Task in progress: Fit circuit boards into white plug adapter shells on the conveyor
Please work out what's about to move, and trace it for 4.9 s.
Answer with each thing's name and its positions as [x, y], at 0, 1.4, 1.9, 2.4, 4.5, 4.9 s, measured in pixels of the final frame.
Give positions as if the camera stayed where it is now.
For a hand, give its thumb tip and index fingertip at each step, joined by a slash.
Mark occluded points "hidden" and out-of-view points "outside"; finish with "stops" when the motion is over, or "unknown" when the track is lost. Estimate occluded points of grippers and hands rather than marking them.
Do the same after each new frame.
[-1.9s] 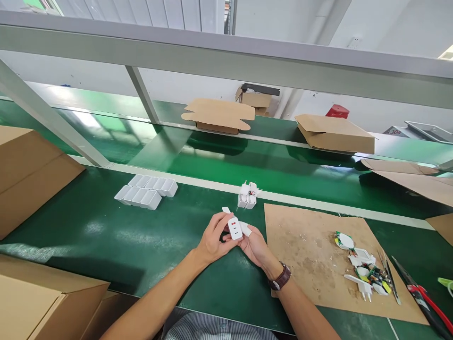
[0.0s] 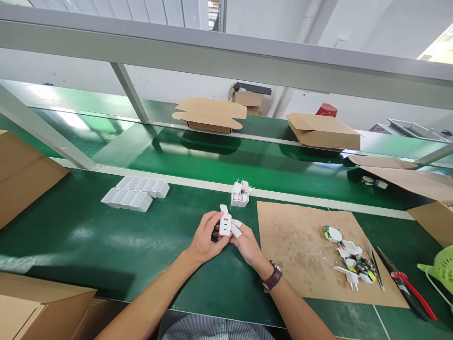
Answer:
white plug adapter: [225, 225] [229, 196] stops
white adapter shell: hidden hidden hidden hidden [224, 220] [215, 216]
circuit board with white plug cap: [369, 181] [369, 181] [369, 181] [369, 181] hidden [221, 243]
right hand: [229, 223]/[220, 219] [250, 218]/[246, 218] [248, 225]/[245, 222] [244, 223]/[241, 218] unknown

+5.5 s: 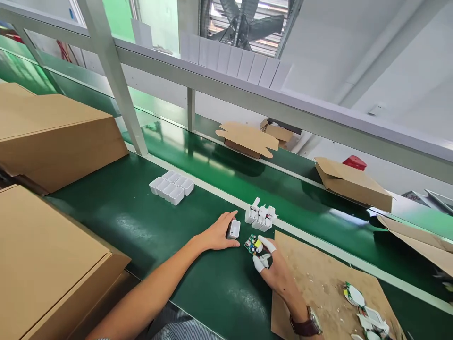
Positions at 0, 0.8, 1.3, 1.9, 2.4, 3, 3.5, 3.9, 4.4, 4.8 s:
white adapter shell: [234, 229] [241, 233] [242, 235] [243, 236] [245, 235] [247, 239] [246, 236] [246, 238] [249, 240] [252, 244]
circuit board with white plug cap: [254, 246] [277, 232] [276, 233] [278, 232] [269, 234] hidden hidden hidden hidden hidden
left hand: [239, 246]/[238, 211] [242, 240]/[250, 218] [243, 241]/[253, 220] [244, 243]/[254, 223] [246, 239]/[251, 224] [245, 235]/[244, 211] [244, 228]/[244, 227] [243, 227]/[242, 226] [252, 252]/[249, 221] [254, 250]/[257, 229]
right hand: [257, 255]/[256, 234] [258, 249]/[260, 231] [257, 251]/[258, 229] [257, 251]/[259, 229] [252, 249]/[249, 234] [254, 248]/[248, 235] [251, 249]/[247, 237] [250, 247]/[249, 235] [257, 241]/[253, 233] [259, 239]/[246, 238]

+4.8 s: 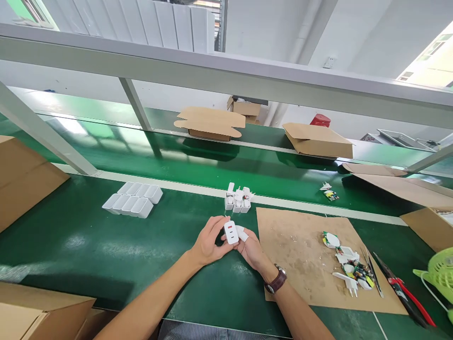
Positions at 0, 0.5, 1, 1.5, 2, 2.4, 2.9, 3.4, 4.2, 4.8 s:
white adapter shell: [231, 232] [211, 205] [220, 199] [218, 199] [223, 201] stops
white adapter shell: hidden hidden hidden hidden hidden [154, 194] [222, 222] [230, 226] [228, 230] [227, 230]
circuit board with white plug cap: [331, 195] [331, 195] [331, 195] [331, 195] [331, 195] [331, 195] [331, 195] [285, 189] [270, 244] [229, 225]
left hand: [234, 238]/[231, 217] [216, 210]/[209, 199] [227, 208]/[218, 189] [231, 207]/[214, 188] [222, 206]/[216, 191] [161, 193]/[159, 195] [223, 225]/[224, 227] [230, 241]/[237, 225] [229, 240]/[233, 219] [228, 241]/[229, 213]
right hand: [235, 226]/[224, 229] [248, 214]/[251, 204] [243, 218]/[247, 202] [242, 217]/[242, 205] [250, 213]/[249, 204] [251, 216]/[251, 207] [270, 202]/[272, 193] [282, 187]/[283, 183] [281, 248]/[271, 226] [248, 229]/[246, 211]

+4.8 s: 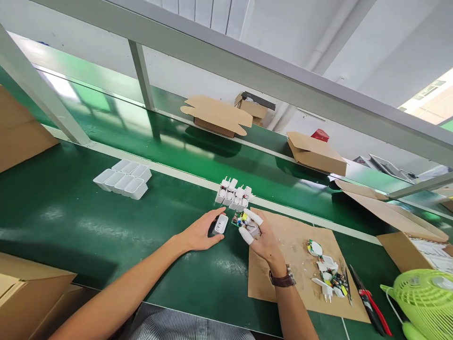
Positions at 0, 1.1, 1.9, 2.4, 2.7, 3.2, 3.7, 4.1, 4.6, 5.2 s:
circuit board with white plug cap: [240, 219] [271, 209] [275, 211] [278, 215] [277, 220] hidden hidden hidden hidden hidden
left hand: [220, 235]/[226, 208] [220, 225]/[227, 204] [222, 226]/[227, 204] [220, 226]/[227, 204] [222, 230]/[229, 208] [217, 221]/[222, 207] [217, 225]/[225, 205] [219, 220]/[224, 215] [224, 228]/[222, 200] [215, 214]/[219, 213]
right hand: [243, 226]/[243, 209] [234, 231]/[237, 211] [234, 231]/[238, 210] [232, 231]/[237, 210] [231, 232]/[230, 214] [221, 236]/[223, 218] [220, 243]/[222, 221] [227, 234]/[224, 219] [229, 229]/[224, 218] [224, 230]/[223, 218]

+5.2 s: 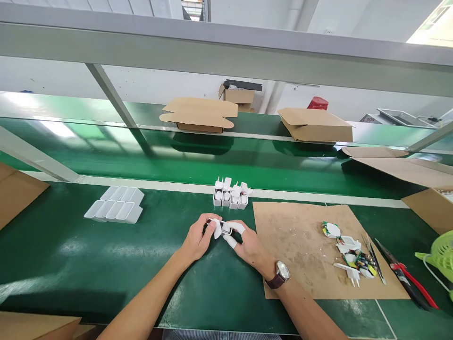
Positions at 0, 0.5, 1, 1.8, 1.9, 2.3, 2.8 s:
white adapter shell: [224, 229] [222, 227] [230, 232] [205, 196] [208, 193] [211, 171] [207, 167]
batch of white plug adapters: [231, 195] [231, 195] [231, 195] [229, 195] [230, 196] [230, 173] [223, 166]
left hand: [212, 220]/[218, 218] [213, 220]/[216, 215] [232, 239]/[225, 216] [209, 201]/[205, 185] [211, 201]/[207, 186] [215, 178]/[213, 167] [207, 176]/[198, 165]
right hand: [227, 235]/[222, 222] [226, 235]/[220, 226] [233, 223]/[220, 222] [246, 204]/[246, 194] [243, 205]/[242, 195] [241, 179]/[241, 170] [240, 178]/[240, 173]

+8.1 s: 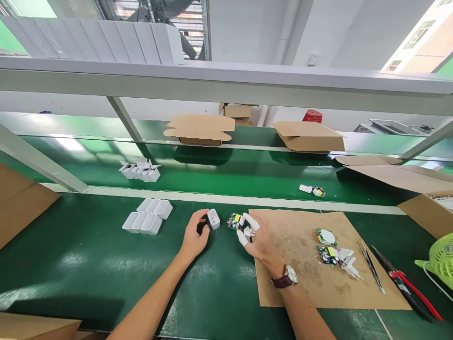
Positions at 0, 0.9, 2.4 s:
white adapter shell: [213, 219] [216, 228] [219, 229]
circuit board with white plug cap: [236, 222] [227, 229] [226, 229]
left hand: [208, 226]/[210, 210] [218, 233]/[218, 211] [221, 234]/[221, 214]
right hand: [243, 229]/[242, 213] [235, 237]/[230, 218] [235, 238]/[229, 218]

